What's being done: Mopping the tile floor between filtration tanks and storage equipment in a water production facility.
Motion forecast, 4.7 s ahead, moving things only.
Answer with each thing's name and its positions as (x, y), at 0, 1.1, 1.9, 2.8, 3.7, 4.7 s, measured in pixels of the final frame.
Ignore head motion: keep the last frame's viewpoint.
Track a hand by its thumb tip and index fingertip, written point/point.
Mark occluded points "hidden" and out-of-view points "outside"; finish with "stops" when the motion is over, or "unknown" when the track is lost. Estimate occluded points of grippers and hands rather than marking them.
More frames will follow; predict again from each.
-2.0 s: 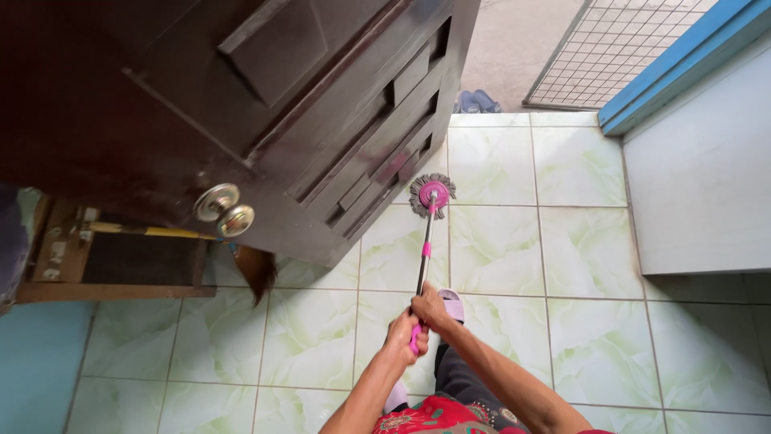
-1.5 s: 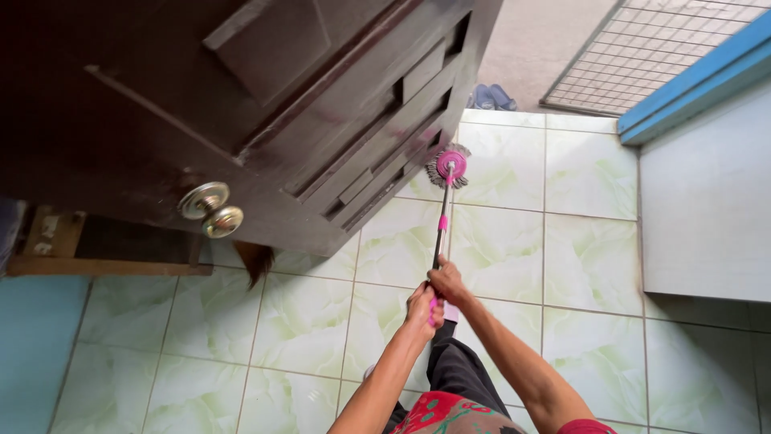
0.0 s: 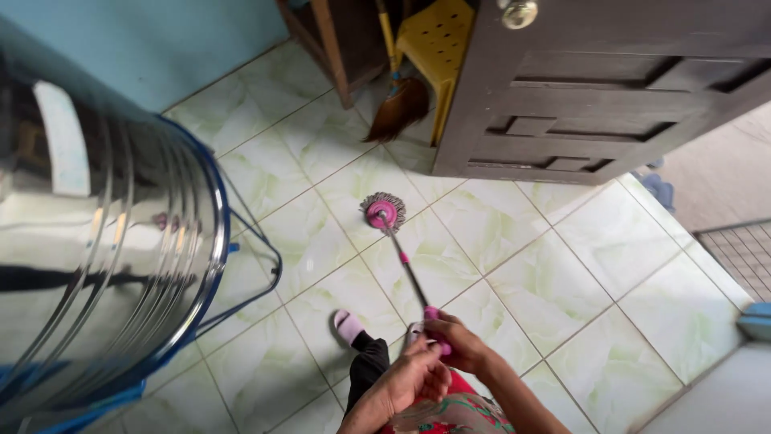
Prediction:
pink spin mop with metal handle: (404, 259) (382, 181) (418, 210) (478, 283) (417, 241) (433, 251)
left hand: (432, 339)/(438, 334) (411, 223)/(417, 227) (457, 238)/(468, 240) (541, 307)/(560, 316) (471, 279)/(481, 284) (480, 294)/(461, 283)
right hand: (427, 318)/(423, 316) (411, 231)/(407, 231) (462, 254)/(455, 254) (569, 337)/(547, 315) (479, 288)/(470, 277) (487, 307)/(475, 298)

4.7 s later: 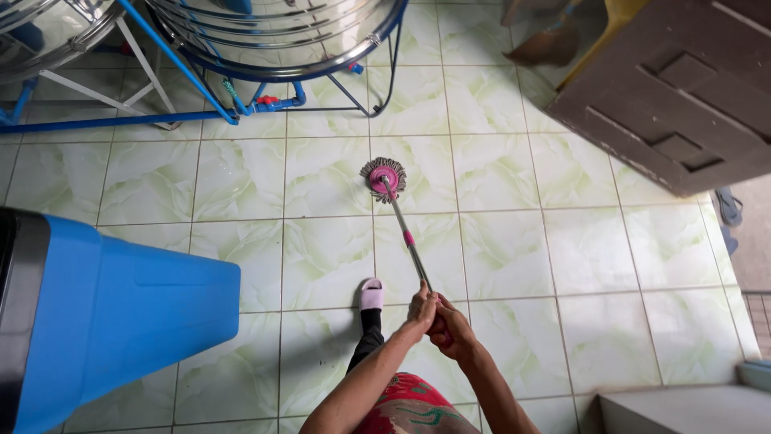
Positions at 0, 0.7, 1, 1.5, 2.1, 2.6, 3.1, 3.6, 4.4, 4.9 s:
pink spin mop with metal handle: (408, 239) (430, 288) (420, 239) (415, 186) (439, 298) (422, 261) (429, 159) (462, 226) (482, 229) (507, 180)
left hand: (436, 295)/(422, 281) (452, 345)/(438, 330) (432, 289)/(424, 279) (427, 240)/(419, 230) (461, 360)/(448, 342) (437, 317)/(426, 303) (441, 206)/(432, 199) (476, 283)/(462, 269) (498, 277)/(483, 266) (515, 223)/(510, 220)
right hand: (438, 303)/(430, 292) (457, 357)/(452, 346) (433, 296)/(429, 290) (431, 240)/(425, 235) (468, 372)/(461, 362) (442, 329)/(436, 317) (448, 201)/(442, 199) (484, 292)/(476, 282) (507, 284)/(502, 279) (526, 224)/(522, 223)

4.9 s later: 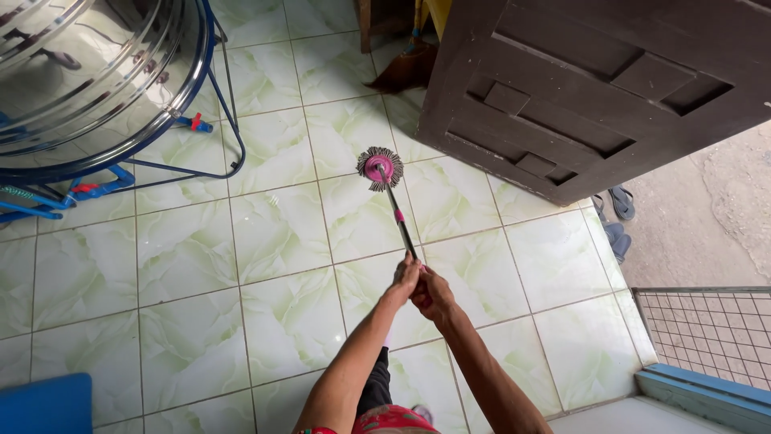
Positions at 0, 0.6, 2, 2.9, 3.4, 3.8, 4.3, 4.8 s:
pink spin mop with metal handle: (399, 217) (444, 303) (447, 210) (408, 255) (410, 271) (395, 209) (383, 197) (385, 272)
left hand: (419, 260)/(417, 255) (477, 364)/(458, 344) (478, 242)/(461, 237) (440, 294)/(438, 294) (449, 304)/(452, 307) (432, 241)/(433, 243) (407, 243)/(417, 249) (408, 307)/(419, 312)
right hand: (420, 267)/(415, 267) (485, 380)/(476, 370) (486, 245)/(478, 244) (451, 304)/(442, 298) (458, 314)/(447, 309) (441, 244)/(431, 244) (412, 238)/(407, 238) (425, 311)/(419, 304)

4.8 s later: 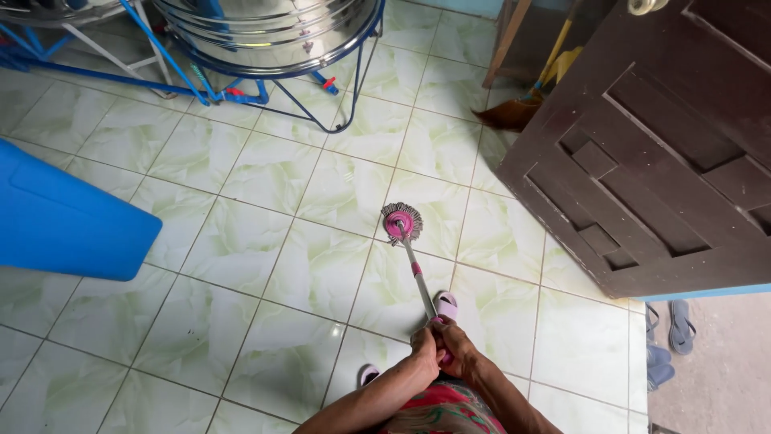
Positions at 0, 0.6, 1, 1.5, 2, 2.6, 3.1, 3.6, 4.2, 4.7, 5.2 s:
pink spin mop with metal handle: (416, 269) (416, 222) (409, 197) (397, 149) (379, 100) (372, 115) (371, 98) (363, 169) (362, 144) (356, 187) (341, 159)
left hand: (419, 311)/(426, 319) (414, 266)/(421, 269) (411, 231)/(420, 238) (400, 185)/(404, 183) (377, 140)/(381, 138) (378, 154)/(378, 154) (381, 137)/(381, 137) (384, 217)/(385, 213) (379, 189)/(379, 187) (389, 239)/(398, 241) (375, 198)/(380, 201)
right hand: (433, 317)/(430, 311) (428, 267)/(424, 267) (422, 234)/(419, 231) (408, 180)/(405, 180) (380, 132)/(380, 131) (382, 150)/(384, 152) (383, 126)/(384, 126) (389, 208)/(390, 207) (380, 180)/(382, 179) (392, 228)/(390, 225) (374, 187)/(372, 185)

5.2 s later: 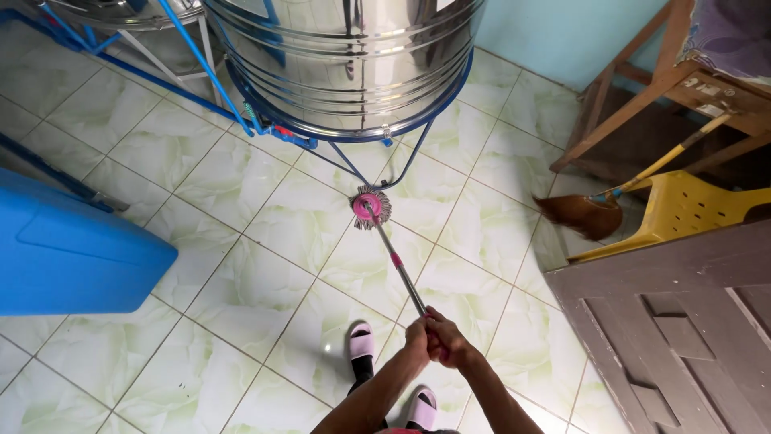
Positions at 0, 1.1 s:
pink spin mop with metal handle: (396, 260) (370, 247)
left hand: (424, 315)/(430, 325) (388, 298)/(398, 308)
right hand: (428, 320)/(425, 306) (402, 302)/(394, 293)

